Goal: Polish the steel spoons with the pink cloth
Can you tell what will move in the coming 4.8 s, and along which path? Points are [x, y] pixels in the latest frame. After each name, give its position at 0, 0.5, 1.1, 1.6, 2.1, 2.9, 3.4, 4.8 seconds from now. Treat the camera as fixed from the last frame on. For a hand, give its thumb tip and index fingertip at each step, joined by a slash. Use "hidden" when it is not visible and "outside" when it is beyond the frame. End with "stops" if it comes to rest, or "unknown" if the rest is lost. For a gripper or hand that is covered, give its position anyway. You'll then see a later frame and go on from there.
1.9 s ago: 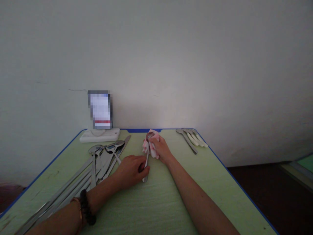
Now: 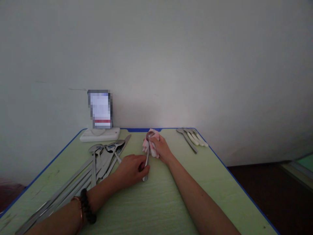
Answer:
steel spoon: [148, 155] [148, 155] [149, 148] [149, 148] [147, 150] [148, 149] [148, 147] [152, 146]
left hand: [147, 165]/[141, 169] [147, 165]/[141, 170] [144, 157]/[148, 157] [145, 156]/[148, 157] [144, 157]/[148, 151] [147, 160]/[151, 155] [146, 159]/[147, 146] [150, 164]/[155, 161]
right hand: [150, 138]/[148, 136] [150, 138]/[148, 136] [161, 128]/[156, 133] [159, 130]/[154, 131] [153, 132]/[149, 135] [153, 134]/[150, 134] [154, 132]/[154, 133] [155, 130]/[152, 134]

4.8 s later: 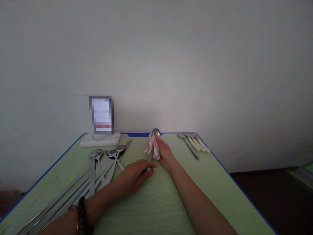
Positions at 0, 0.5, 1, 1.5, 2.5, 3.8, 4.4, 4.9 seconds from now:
steel spoon: [152, 152] [153, 147] [152, 145] [150, 144] [149, 143] [150, 150] [152, 152] [151, 153]
pink cloth: [153, 146] [153, 146] [150, 147] [148, 150] [148, 152] [151, 147] stops
left hand: [150, 171]/[155, 168] [147, 163]/[147, 158] [145, 158]/[142, 154] [144, 156]/[144, 165] [145, 156]/[144, 166] [147, 162]/[143, 174] [147, 165]/[141, 177] [147, 168]/[141, 178]
right hand: [156, 135]/[152, 139] [157, 134]/[152, 140] [150, 142]/[149, 145] [147, 149]/[146, 149] [145, 151]/[146, 150] [155, 136]/[152, 140] [157, 134]/[155, 138] [155, 136]/[152, 140]

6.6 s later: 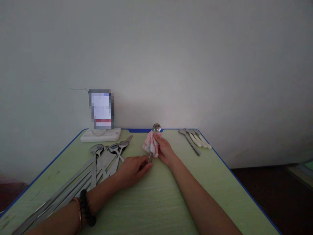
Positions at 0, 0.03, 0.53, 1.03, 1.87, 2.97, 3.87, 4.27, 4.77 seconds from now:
steel spoon: [151, 149] [151, 149] [154, 149] [148, 149] [150, 150] [151, 149] [139, 124] [135, 124] [134, 122]
pink cloth: [152, 144] [152, 144] [156, 141] [154, 141] [157, 139] [158, 138] [144, 147] [139, 148] [141, 145]
left hand: [151, 163]/[144, 169] [150, 163]/[144, 169] [148, 166]/[141, 171] [146, 162]/[150, 154] [148, 161]/[152, 157] [148, 159]/[153, 155] [129, 101]/[130, 109] [132, 102]/[129, 112] [133, 103]/[127, 113]
right hand: [154, 133]/[151, 137] [154, 133]/[151, 137] [160, 130]/[157, 132] [156, 132]/[153, 135] [156, 132]/[154, 137] [158, 131]/[155, 137] [144, 138]/[140, 143] [139, 140]/[137, 146] [140, 137]/[139, 145]

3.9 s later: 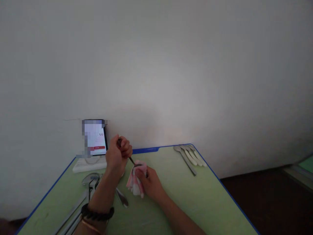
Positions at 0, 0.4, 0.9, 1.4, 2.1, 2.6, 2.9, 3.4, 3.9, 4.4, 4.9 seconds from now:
steel spoon: [131, 159] [127, 158] [126, 157] [126, 157] [123, 177] [129, 166] [124, 154] [140, 147] [142, 139] [149, 150] [158, 147]
pink cloth: [137, 179] [133, 180] [134, 176] [139, 173] [141, 205] [147, 186] [146, 166] [160, 139] [162, 138] [170, 135] [161, 141]
left hand: [121, 134]/[122, 145] [124, 134]/[121, 146] [124, 135]/[119, 147] [118, 133]/[111, 147] [118, 132]/[109, 156] [115, 134]/[108, 152] [101, 132]/[93, 149] [111, 147]/[111, 168] [113, 133]/[113, 147] [140, 156]/[141, 167] [155, 157]/[154, 169]
right hand: [137, 169]/[134, 173] [133, 171]/[131, 176] [134, 167]/[133, 175] [136, 164]/[137, 173] [138, 196]/[142, 199] [139, 182]/[145, 188] [141, 158]/[138, 164] [168, 127]/[158, 127] [162, 128]/[153, 129] [173, 125]/[163, 127] [165, 128]/[158, 131]

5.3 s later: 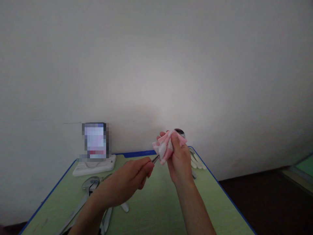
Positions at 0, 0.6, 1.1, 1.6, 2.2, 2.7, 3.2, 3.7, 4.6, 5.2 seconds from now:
steel spoon: [158, 156] [153, 158] [152, 157] [157, 162] [156, 157] [156, 151] [162, 146] [159, 137] [158, 145] [148, 150]
pink cloth: [169, 144] [167, 142] [165, 140] [168, 141] [171, 142] [160, 146] [165, 147] [154, 147] [170, 143] [152, 149]
left hand: [154, 163]/[148, 179] [148, 168]/[143, 183] [148, 167]/[143, 180] [154, 176]/[147, 192] [146, 173]/[141, 184] [151, 168]/[147, 179] [144, 161]/[153, 178] [151, 157]/[146, 172] [147, 151]/[145, 169] [146, 160]/[149, 164]
right hand: [174, 132]/[166, 133] [170, 132]/[166, 131] [169, 133]/[166, 131] [170, 132]/[164, 135] [174, 132]/[168, 132] [163, 135]/[154, 136] [174, 133]/[161, 134] [155, 141]/[142, 141] [176, 132]/[164, 134] [154, 137]/[142, 142]

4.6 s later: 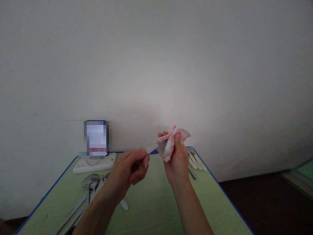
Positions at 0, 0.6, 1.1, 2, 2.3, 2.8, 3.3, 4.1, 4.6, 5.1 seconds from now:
steel spoon: [159, 144] [149, 148] [152, 154] [145, 142] [151, 150] [149, 153] [144, 148] [135, 177] [134, 171] [144, 152]
pink cloth: [172, 142] [153, 148] [155, 146] [155, 145] [155, 145] [161, 145] [162, 144] [149, 182] [148, 172] [160, 138]
left hand: [148, 149]/[146, 167] [148, 158]/[150, 163] [150, 159]/[152, 165] [142, 150]/[137, 170] [147, 157]/[142, 176] [147, 161]/[139, 182] [136, 155]/[139, 160] [136, 176]/[141, 184] [131, 169]/[136, 176] [140, 154]/[141, 160]
right hand: [178, 131]/[166, 133] [156, 136]/[143, 141] [164, 135]/[153, 135] [166, 136]/[157, 135] [162, 136]/[158, 135] [164, 135]/[158, 141] [161, 139]/[158, 138] [149, 185]/[147, 186] [149, 172]/[141, 176] [163, 135]/[157, 138]

